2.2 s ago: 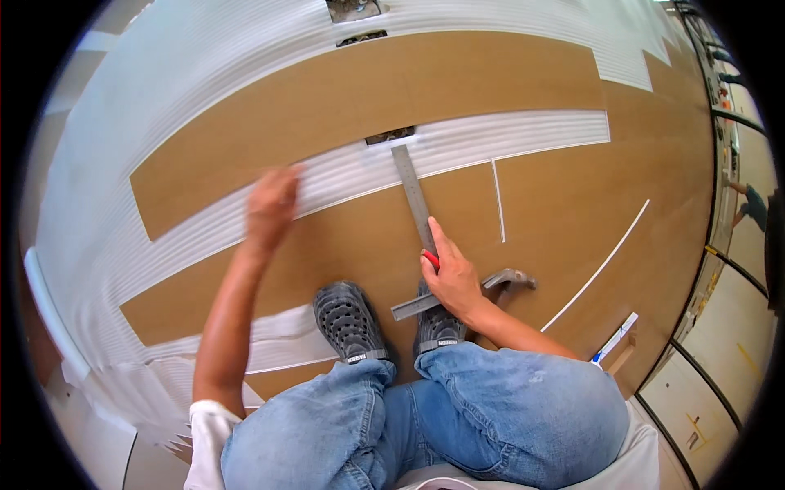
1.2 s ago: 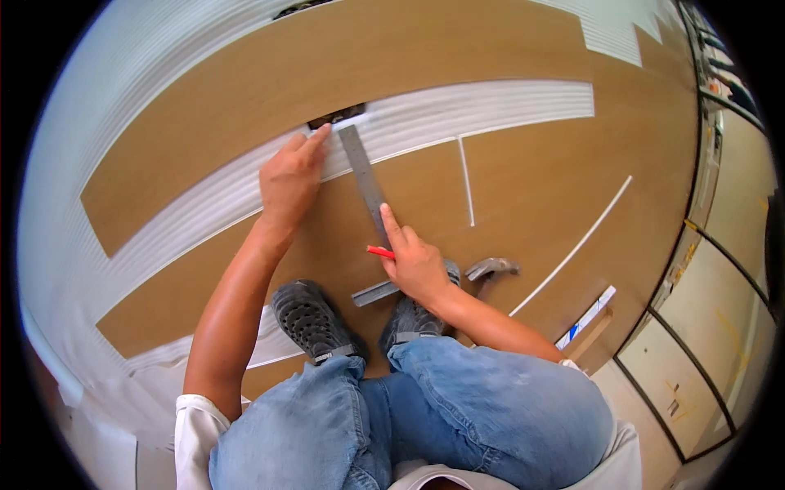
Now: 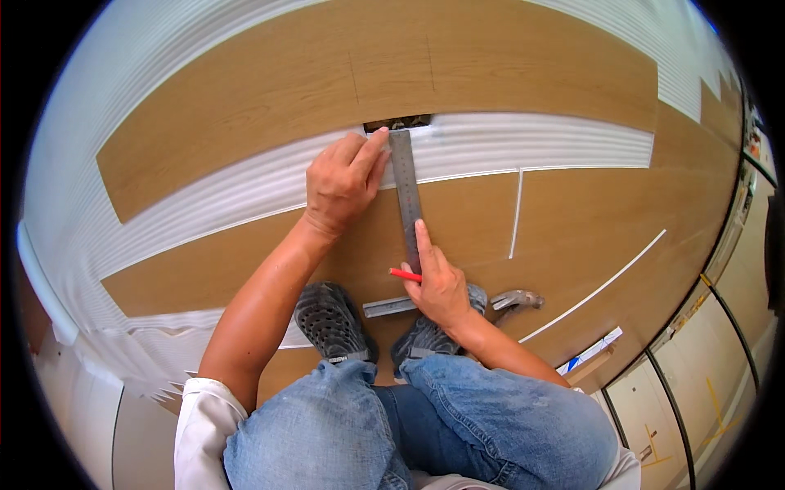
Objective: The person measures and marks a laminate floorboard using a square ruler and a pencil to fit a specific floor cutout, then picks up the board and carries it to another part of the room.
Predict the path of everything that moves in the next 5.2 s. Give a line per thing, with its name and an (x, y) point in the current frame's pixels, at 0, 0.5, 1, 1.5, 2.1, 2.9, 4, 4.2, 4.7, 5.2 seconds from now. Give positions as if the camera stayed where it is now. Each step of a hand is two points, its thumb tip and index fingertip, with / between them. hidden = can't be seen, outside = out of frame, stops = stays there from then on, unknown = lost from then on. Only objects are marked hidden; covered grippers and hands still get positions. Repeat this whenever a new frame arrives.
metal square ruler: (410, 208) (408, 210) (409, 207) (409, 203) (401, 172) (395, 153) (398, 163) stops
red pencil: (407, 276) (406, 272) (405, 268) (404, 260) (399, 218) (390, 204) (461, 135) (474, 52) (438, 42) (428, 38)
left hand: (383, 153)/(387, 136) (389, 153)/(387, 131) (392, 149)/(387, 129) (392, 144)/(386, 125) (357, 140)/(389, 119) (364, 150)/(403, 133) (357, 156)/(403, 133) (358, 156)/(403, 134) stops
right hand: (408, 270)/(423, 221) (405, 266)/(422, 219) (412, 264)/(421, 218) (407, 259)/(420, 214) (402, 225)/(418, 177) (392, 210)/(408, 158) (448, 122)/(437, 110) (463, 32)/(441, 53) (416, 43)/(413, 54) (408, 36)/(411, 52)

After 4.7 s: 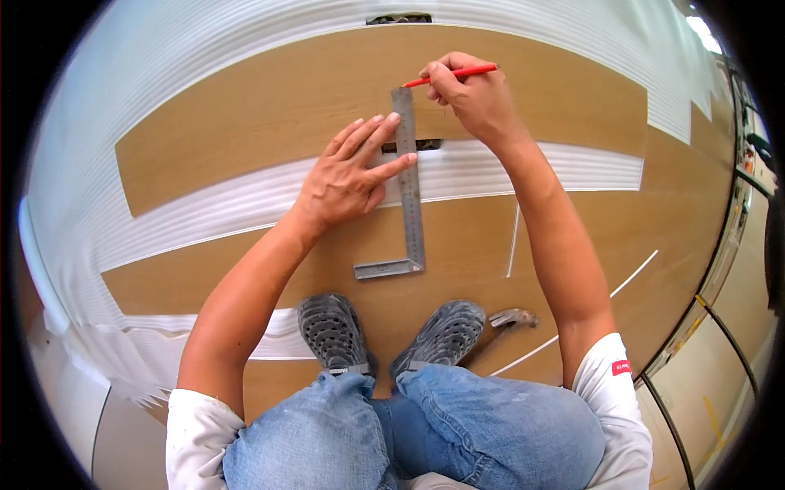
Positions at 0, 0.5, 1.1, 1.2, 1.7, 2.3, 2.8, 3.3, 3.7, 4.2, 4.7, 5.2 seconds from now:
metal square ruler: (410, 180) (410, 180) (424, 173) (433, 169) (449, 216) (429, 216) (415, 180) (397, 171) (396, 169) (395, 168) (393, 165) (424, 262)
red pencil: (450, 75) (443, 71) (447, 183) (461, 185) (468, 236) (451, 236) (432, 188) (413, 184) (410, 188) (409, 186) (407, 184) (436, 276)
light brown laminate floorboard: (405, 80) (405, 80) (405, 80) (405, 80) (401, 73) (419, 54) (403, 8) (404, 27) (386, 34) (379, 38) (389, 31) (397, 82)
left hand: (374, 178)/(416, 157) (376, 175)/(416, 156) (299, 156)/(291, 140) (268, 157)/(274, 153) (248, 147)/(265, 147) (203, 128)/(217, 99) (137, 89)/(152, 55) (143, 92)/(158, 61) (154, 91)/(167, 62) (163, 99)/(175, 67) (171, 107)/(185, 81) (240, 151)/(248, 139)
right hand: (432, 74)/(428, 84) (425, 67)/(427, 82) (421, 195)/(440, 167) (434, 196)/(451, 169) (449, 246)/(460, 221) (433, 248)/(444, 222) (412, 201)/(427, 170) (394, 199)/(409, 169) (393, 199)/(407, 170) (394, 203)/(409, 164) (394, 205)/(412, 159) (421, 288)/(434, 246)

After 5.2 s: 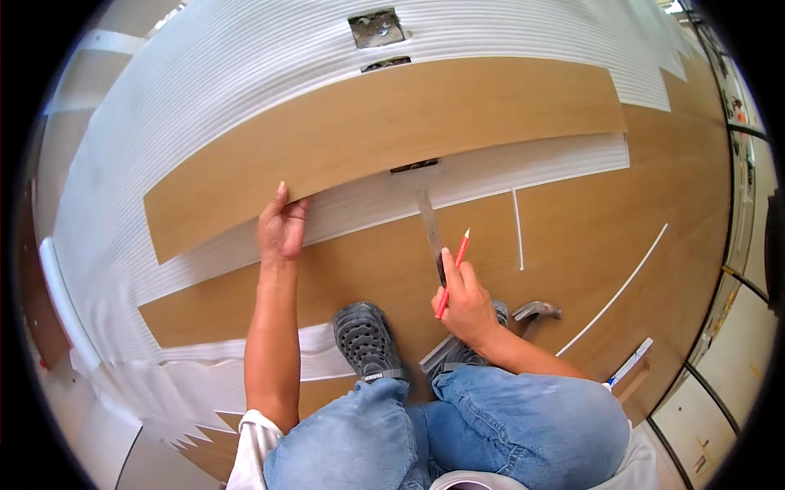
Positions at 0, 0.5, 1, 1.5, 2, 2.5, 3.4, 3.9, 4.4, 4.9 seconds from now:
metal square ruler: (440, 263) (408, 163) (404, 158) (405, 150) stops
red pencil: (453, 274) (420, 174) (421, 170) (424, 162) stops
left hand: (274, 186)/(280, 177) (318, 186)/(327, 198) (363, 139)/(386, 117) (360, 138)/(385, 110) stops
right hand: (441, 288)/(447, 247) (412, 190)/(417, 155) (409, 186)/(414, 150) (409, 174)/(414, 141) stops

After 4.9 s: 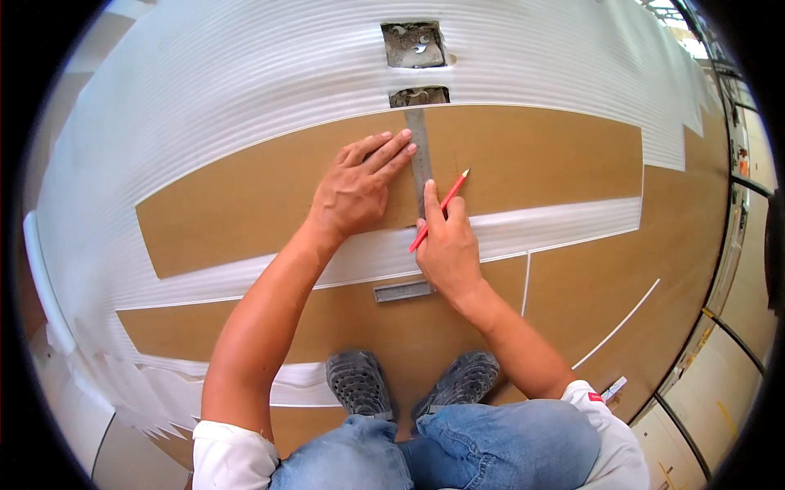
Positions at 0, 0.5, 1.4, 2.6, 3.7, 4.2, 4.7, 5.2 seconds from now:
metal square ruler: (424, 190) (424, 190) (423, 192) (395, 184) (384, 181) stops
red pencil: (439, 209) (439, 210) (440, 209) (539, 296) (465, 257) (415, 168) (419, 180) (491, 219)
left hand: (375, 177)/(412, 145) (376, 180)/(411, 146) (375, 178)/(414, 144) (314, 112)/(317, 110) (353, 110)/(360, 90) (368, 117)/(359, 93) stops
right hand: (424, 223)/(433, 184) (425, 224)/(434, 185) (424, 223)/(434, 184) (520, 295)/(529, 269) (446, 268)/(446, 247) (408, 171)/(410, 150) (414, 179)/(413, 166) (483, 217)/(484, 200)

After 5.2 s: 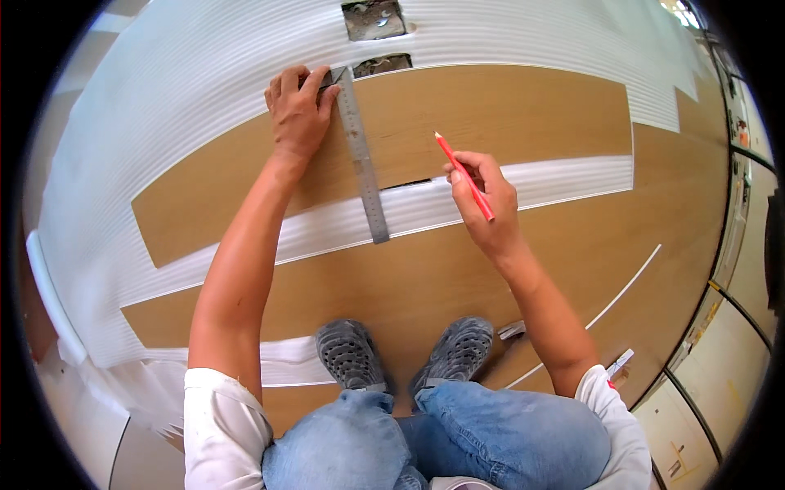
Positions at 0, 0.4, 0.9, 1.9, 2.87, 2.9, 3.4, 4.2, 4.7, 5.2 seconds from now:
metal square ruler: (361, 152) (416, 139) (416, 139) (412, 138) (413, 139) (413, 139) (415, 139) (360, 173) (369, 152) (368, 150)
red pencil: (465, 176) (475, 167) (457, 135) (461, 154) (448, 149) (447, 146) (462, 158) (445, 160) (461, 129) (466, 129)
left hand: (340, 87)/(331, 68) (393, 75)/(388, 54) (398, 78)/(384, 56) (392, 75)/(379, 54) (396, 77)/(383, 56) (395, 78)/(383, 56) (392, 74)/(385, 57) (299, 185)/(285, 171) (320, 181)/(304, 163) (393, 190)/(392, 155)
right hand: (456, 174)/(456, 158) (469, 165)/(470, 149) (452, 134)/(452, 119) (457, 154)/(457, 139) (443, 148)/(442, 131) (441, 144)/(440, 128) (457, 155)/(456, 141) (439, 183)/(436, 165) (452, 145)/(447, 132) (449, 143)/(448, 131)

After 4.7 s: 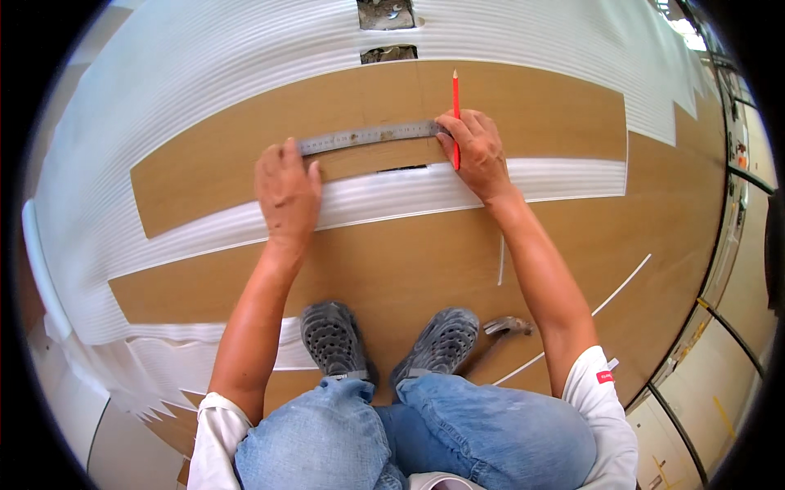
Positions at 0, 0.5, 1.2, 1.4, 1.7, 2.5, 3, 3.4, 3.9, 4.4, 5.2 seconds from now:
metal square ruler: (365, 136) (365, 134) (365, 132) (365, 133) (363, 134) (366, 134) (369, 132) (356, 83) stops
red pencil: (456, 120) (461, 120) (462, 119) (462, 118) (419, 115) (453, 110) (477, 113) (445, 103) (442, 100) (444, 97) (406, 49)
left hand: (315, 162)/(301, 142) (386, 175)/(388, 140) (385, 176)/(390, 140) (384, 175)/(389, 140) (385, 176)/(389, 140) (382, 176)/(389, 140) (384, 174)/(387, 138) (381, 125)/(373, 88) (384, 124)/(378, 82) stops
right hand: (446, 135)/(443, 121) (444, 133)/(444, 121) (444, 130)/(446, 117) (440, 124)/(439, 113) (407, 104)/(400, 114) (437, 96)/(438, 116) (460, 104)/(456, 99) (435, 112)/(433, 92) (428, 116)/(428, 86) (433, 112)/(433, 84) (389, 36)/(385, 57)

